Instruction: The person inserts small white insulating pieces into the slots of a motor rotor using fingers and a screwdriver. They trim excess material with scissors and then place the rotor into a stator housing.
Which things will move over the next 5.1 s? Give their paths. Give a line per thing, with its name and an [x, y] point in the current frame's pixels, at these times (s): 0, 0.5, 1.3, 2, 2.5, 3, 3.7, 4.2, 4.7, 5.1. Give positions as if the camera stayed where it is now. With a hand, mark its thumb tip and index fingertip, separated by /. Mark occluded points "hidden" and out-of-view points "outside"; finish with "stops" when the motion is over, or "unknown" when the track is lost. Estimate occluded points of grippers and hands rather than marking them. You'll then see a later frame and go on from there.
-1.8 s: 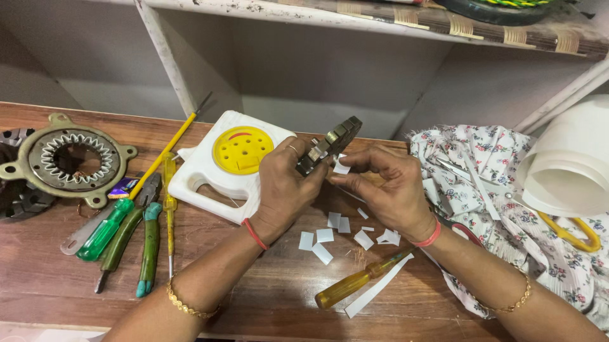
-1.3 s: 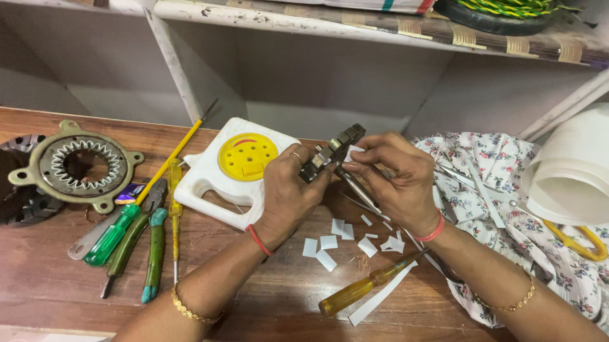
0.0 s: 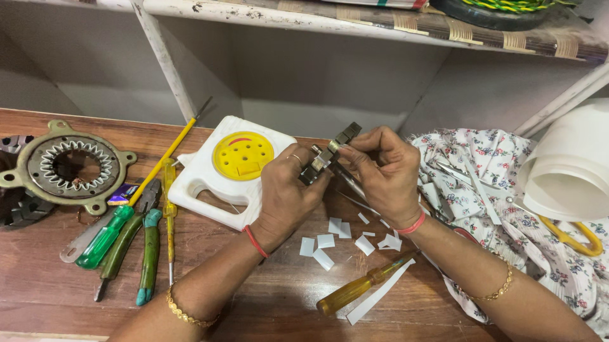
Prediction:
left hand: [326, 171]/[311, 171] [324, 171]/[310, 167] [325, 170]/[311, 166] [323, 168]/[310, 166] [324, 171]/[314, 165] [327, 174]/[321, 163] [328, 175]/[323, 163] [325, 176]/[322, 163] [330, 174]/[315, 169] [342, 190]/[327, 148]
right hand: [346, 149]/[353, 149] [345, 152]/[348, 150] [348, 149]/[349, 148] [342, 153]/[345, 149] [344, 157]/[355, 125] [342, 175]/[339, 153] [350, 169]/[340, 154] [348, 167]/[340, 153] [358, 156]/[352, 149] [357, 150]/[345, 129]

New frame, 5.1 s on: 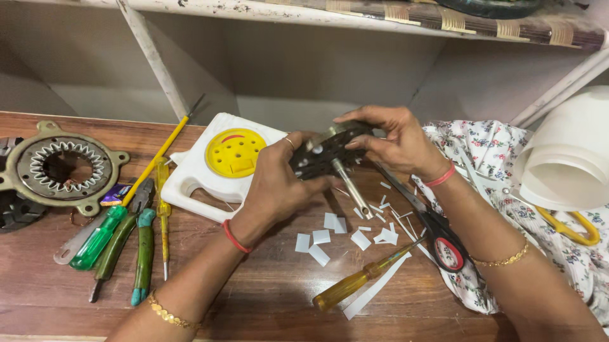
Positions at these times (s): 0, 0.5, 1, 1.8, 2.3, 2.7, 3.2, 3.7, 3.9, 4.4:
dark slotted motor rotor with shaft: [332, 151] [330, 154] [325, 150] [324, 150] [324, 150] [325, 150] [326, 151] [322, 151] [324, 151] [345, 171]
small white insulating paper piece: [317, 149] [310, 157] [305, 154] [303, 153] [304, 157] [307, 158] [308, 159] [308, 160] hidden hidden
small white insulating paper piece: [330, 220] [330, 220] [330, 220] [355, 214] [351, 158] [344, 164] [334, 152] [329, 140] [342, 146] [402, 131]
left hand: [335, 185]/[319, 142] [323, 160]/[309, 159] [316, 162]/[310, 151] [316, 161]/[309, 155] [317, 162]/[310, 154] [320, 164]/[308, 162] [317, 164]/[309, 161] [317, 165]/[308, 161] [319, 166]/[307, 164] [329, 192]/[329, 174]
right hand: [350, 144]/[337, 123] [379, 139]/[384, 120] [334, 233]/[348, 218] [356, 213]/[358, 208] [359, 168]/[352, 151] [344, 170]/[340, 160] [334, 164]/[335, 156] [331, 150]/[337, 147] [349, 152]/[349, 150] [406, 132]/[408, 137]

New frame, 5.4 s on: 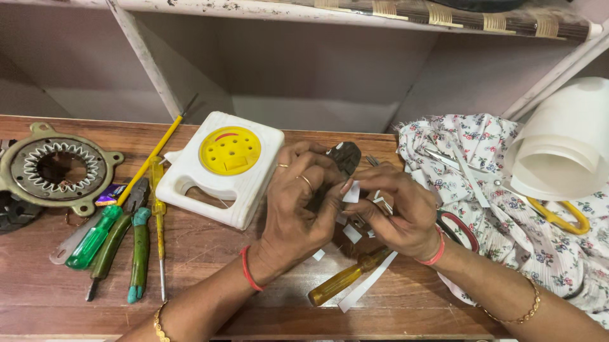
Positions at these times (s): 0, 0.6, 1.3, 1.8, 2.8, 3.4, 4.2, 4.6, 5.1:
dark slotted motor rotor with shaft: [337, 166] [337, 166] [337, 166] [337, 166] [324, 151] [322, 156] [317, 157] stops
small white insulating paper piece: hidden hidden hidden hidden hidden [303, 160] [306, 170] [309, 172] [308, 174]
small white insulating paper piece: [351, 191] [349, 190] hidden hidden [347, 146] [349, 154] [324, 153] [326, 156] [326, 159]
left hand: [345, 182]/[337, 184] [345, 184]/[339, 185] [348, 191]/[346, 181] [351, 186]/[357, 171] [317, 169]/[310, 143] [318, 165]/[305, 160] [316, 172]/[301, 170] [315, 174]/[302, 170] [314, 177]/[300, 174]
right hand: [348, 206]/[364, 182] [357, 195]/[358, 179] [359, 190]/[360, 184] [357, 187]/[360, 184] [351, 152]/[353, 150] [356, 160]/[357, 159] [328, 158]/[336, 159] [330, 162]/[330, 161] [328, 164]/[331, 164]

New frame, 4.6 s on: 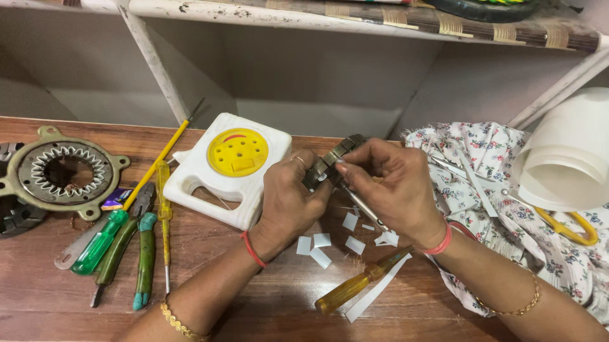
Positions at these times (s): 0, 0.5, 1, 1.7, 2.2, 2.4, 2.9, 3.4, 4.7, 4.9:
dark slotted motor rotor with shaft: [334, 162] [333, 165] [335, 168] [332, 166] [329, 166] [330, 165] [330, 165] [329, 163] [321, 163] [323, 161]
small white insulating paper piece: [322, 177] [321, 179] [321, 180] [309, 169] [301, 163] [305, 165] [304, 163] [301, 160] [298, 160] [302, 162]
small white insulating paper piece: [340, 161] [340, 164] [341, 167] [329, 156] [319, 151] [324, 152] [323, 150] [318, 146] [312, 144] [317, 145]
left hand: [327, 179]/[314, 175] [327, 181]/[313, 178] [331, 182]/[316, 178] [326, 177]/[313, 173] [324, 173]/[319, 148] [324, 176]/[318, 158] [325, 173]/[322, 149] [324, 173]/[318, 156] stops
right hand: [343, 167]/[344, 166] [341, 169]/[345, 169] [352, 177]/[364, 148] [361, 176]/[348, 117] [360, 178]/[345, 153] [357, 174]/[345, 151] [355, 175]/[342, 155] [351, 190]/[342, 160] [375, 184]/[371, 160] [374, 234]/[367, 217]

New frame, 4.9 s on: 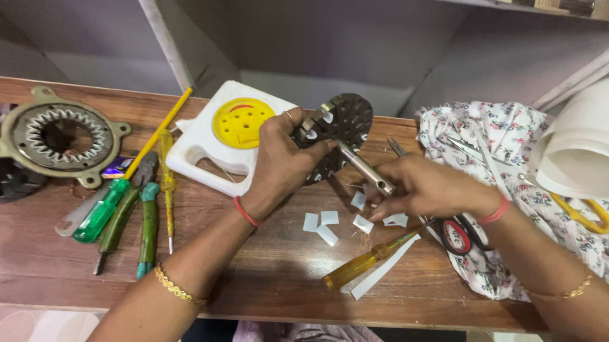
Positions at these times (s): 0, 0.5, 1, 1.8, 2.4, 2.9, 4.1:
dark slotted motor rotor with shaft: [333, 134] [339, 133] [339, 133] [335, 136] [332, 129] [340, 130] [329, 146]
small white insulating paper piece: [311, 135] [320, 146] [322, 144] [312, 138] [309, 128] [319, 145] hidden
small white insulating paper piece: [327, 117] [338, 128] [341, 128] [330, 122] [324, 111] [338, 130] hidden
small white insulating paper piece: [310, 222] [310, 222] [310, 222] [310, 222] [313, 219] [340, 222] [340, 222]
left hand: [330, 145]/[323, 130] [336, 146]/[316, 150] [336, 145]/[314, 146] [332, 144]/[326, 124] [328, 135]/[315, 130] [333, 150]/[326, 135] [393, 220]/[391, 197]
right hand: [381, 213]/[374, 196] [362, 209]/[362, 191] [392, 159]/[395, 154] [329, 246]/[325, 219] [334, 237]/[323, 223] [387, 205]/[385, 200] [402, 192]/[402, 183]

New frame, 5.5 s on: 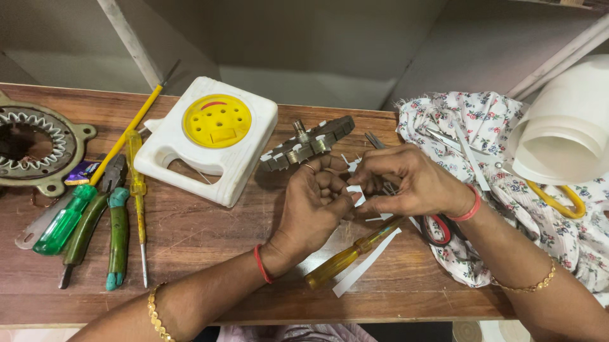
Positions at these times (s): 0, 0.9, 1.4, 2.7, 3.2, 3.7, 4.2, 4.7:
dark slotted motor rotor with shaft: [307, 144] [319, 145] [322, 144] [320, 148] stops
small white insulating paper piece: [356, 194] [352, 166] [349, 144] [338, 149] hidden hidden hidden hidden
left hand: [356, 194]/[346, 169] [331, 180]/[325, 120] [310, 164]/[311, 142] [310, 165]/[308, 149] [312, 164]/[311, 144] stops
right hand: [366, 208]/[356, 185] [362, 176]/[362, 172] [353, 153]/[353, 150] [344, 149]/[346, 148] [351, 153]/[367, 129] [338, 154]/[331, 132] [336, 149]/[332, 130] [333, 155]/[329, 136]

